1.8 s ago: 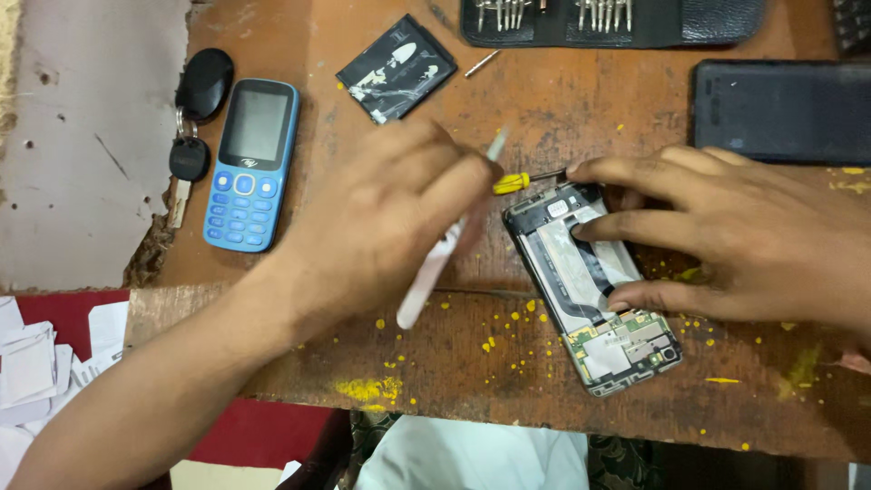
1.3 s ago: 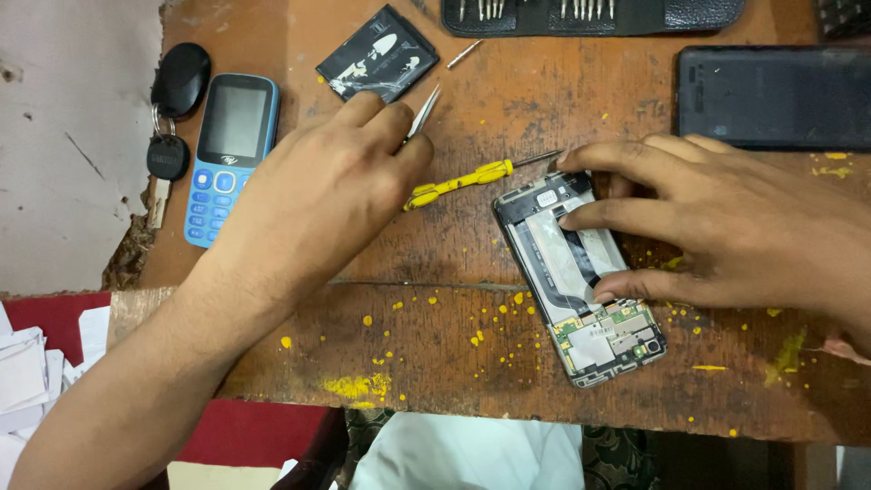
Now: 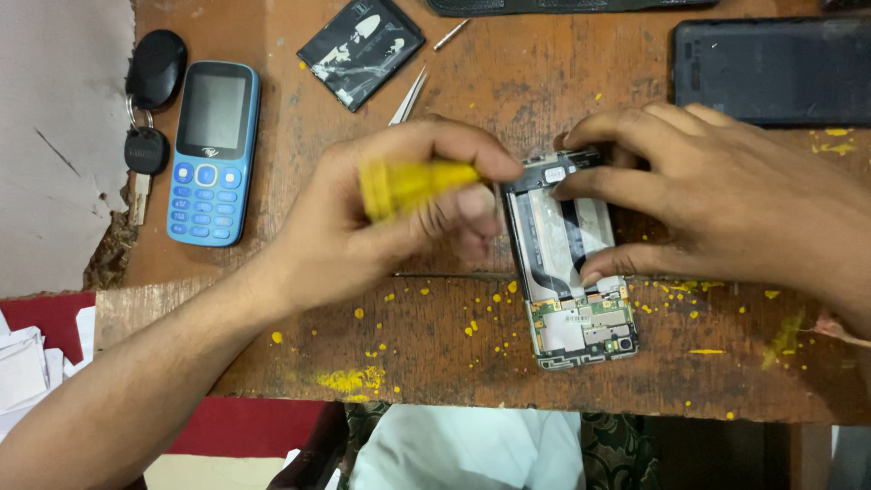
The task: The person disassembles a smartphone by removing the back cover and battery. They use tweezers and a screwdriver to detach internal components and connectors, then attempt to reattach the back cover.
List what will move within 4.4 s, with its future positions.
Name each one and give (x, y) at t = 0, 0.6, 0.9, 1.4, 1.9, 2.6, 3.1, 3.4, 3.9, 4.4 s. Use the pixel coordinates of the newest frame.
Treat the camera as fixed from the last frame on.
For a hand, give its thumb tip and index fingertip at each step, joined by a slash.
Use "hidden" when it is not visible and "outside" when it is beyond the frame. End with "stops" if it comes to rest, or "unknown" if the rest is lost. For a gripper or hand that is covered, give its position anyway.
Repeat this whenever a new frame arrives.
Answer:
opened smartphone: (570, 261) (580, 257) (598, 274) (599, 248) (603, 246) (600, 249) (599, 250) (605, 253) (607, 258) (595, 254)
yellow screwdriver: (433, 184) (457, 157) (448, 152) (423, 148) (463, 157) (479, 166) (497, 196) (530, 216) (562, 240) hidden
left hand: (471, 206)/(507, 170) (489, 218)/(500, 187) (475, 216)/(480, 180) (465, 187)/(347, 31) (451, 206)/(406, 107) (468, 214)/(444, 134) (478, 230)/(476, 163) (484, 242)/(501, 199) (524, 242)/(555, 199) (525, 235)/(562, 167)
right hand: (603, 285)/(575, 194) (623, 256)/(644, 186) (635, 330)/(570, 202) (608, 314)/(557, 189) (612, 261)/(578, 184) (616, 263)/(578, 184) (608, 264)/(576, 185) (618, 262)/(591, 182) (616, 263)/(585, 195) (596, 264)/(569, 190)

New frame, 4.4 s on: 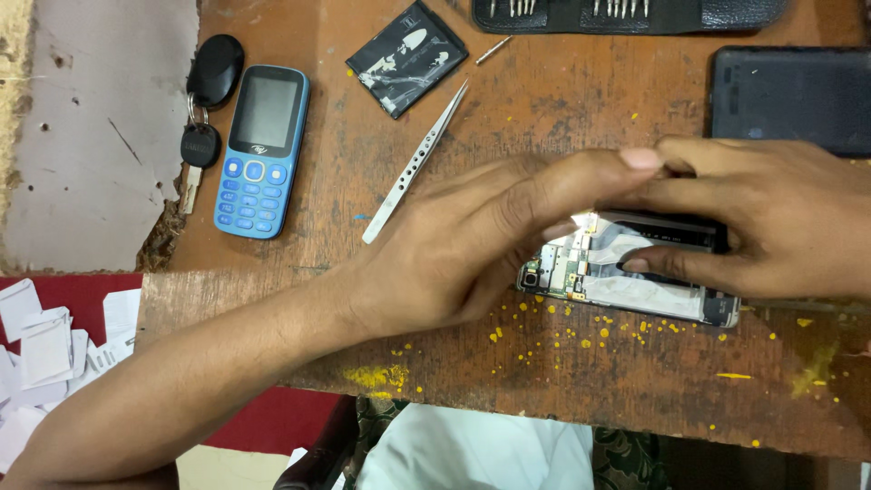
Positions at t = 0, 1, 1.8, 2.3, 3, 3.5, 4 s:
opened smartphone: (630, 265) (634, 261) (637, 268) (642, 270) (644, 253) stops
left hand: (569, 242)/(617, 178) (553, 248)/(571, 168) (569, 267)/(595, 191) (585, 266)/(622, 181) (551, 240)/(584, 176) (527, 230)/(589, 176) (569, 250)/(632, 202)
right hand: (630, 276)/(604, 201) (638, 270)/(606, 195) (645, 275)/(635, 208) (652, 277)/(635, 215) (734, 485)/(688, 380) outside/(747, 405) (655, 257)/(652, 174)

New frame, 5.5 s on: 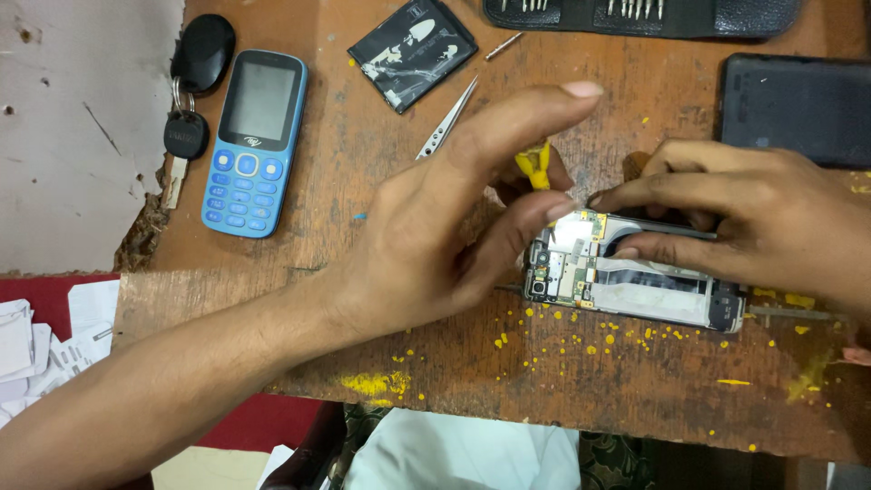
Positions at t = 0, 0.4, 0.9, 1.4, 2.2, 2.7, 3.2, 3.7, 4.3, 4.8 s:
yellow screwdriver: (539, 177) (538, 184) (554, 208) (566, 237) (592, 252) (609, 262) (611, 254) (612, 246) (565, 242) (594, 236)
left hand: (532, 210)/(536, 126) (534, 214)/(539, 101) (542, 239)/(553, 164) (557, 260)/(589, 196) (570, 275)/(645, 254) (593, 298)/(625, 229) (582, 294)/(623, 195) (581, 281)/(629, 201) (583, 290)/(616, 201) (579, 272)/(621, 193)
right hand: (635, 260)/(608, 203) (628, 264)/(599, 203) (628, 263)/(599, 202) (628, 261)/(610, 203) (635, 267)/(605, 201) (630, 238)/(605, 201) (628, 255)/(610, 207) (635, 250)/(623, 202) (625, 257)/(619, 200) (633, 253)/(626, 205)

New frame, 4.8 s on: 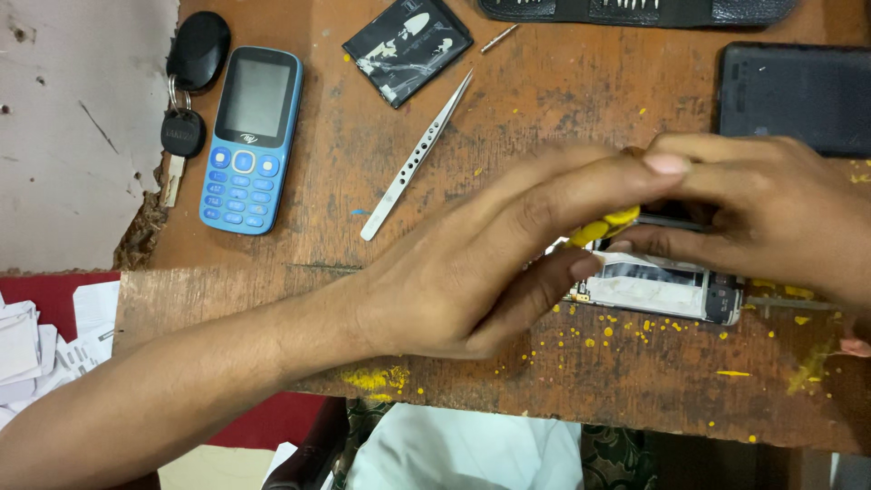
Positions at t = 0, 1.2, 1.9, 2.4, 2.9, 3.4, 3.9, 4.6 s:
yellow screwdriver: (593, 230) (547, 182) (534, 191) (546, 208) (542, 208) (551, 234) hidden hidden
left hand: (579, 267)/(621, 185) (553, 233)/(553, 94) (552, 235)/(563, 116) (547, 250)/(563, 157) (545, 249)/(563, 155) (549, 264)/(582, 196) (527, 300)/(632, 297) (578, 333)/(655, 310)
right hand: (632, 247)/(625, 198) (622, 255)/(602, 193) (627, 250)/(601, 195) (627, 250)/(600, 195) (626, 251)/(599, 195) (630, 249)/(619, 203) (633, 248)/(601, 194) (628, 253)/(600, 194)

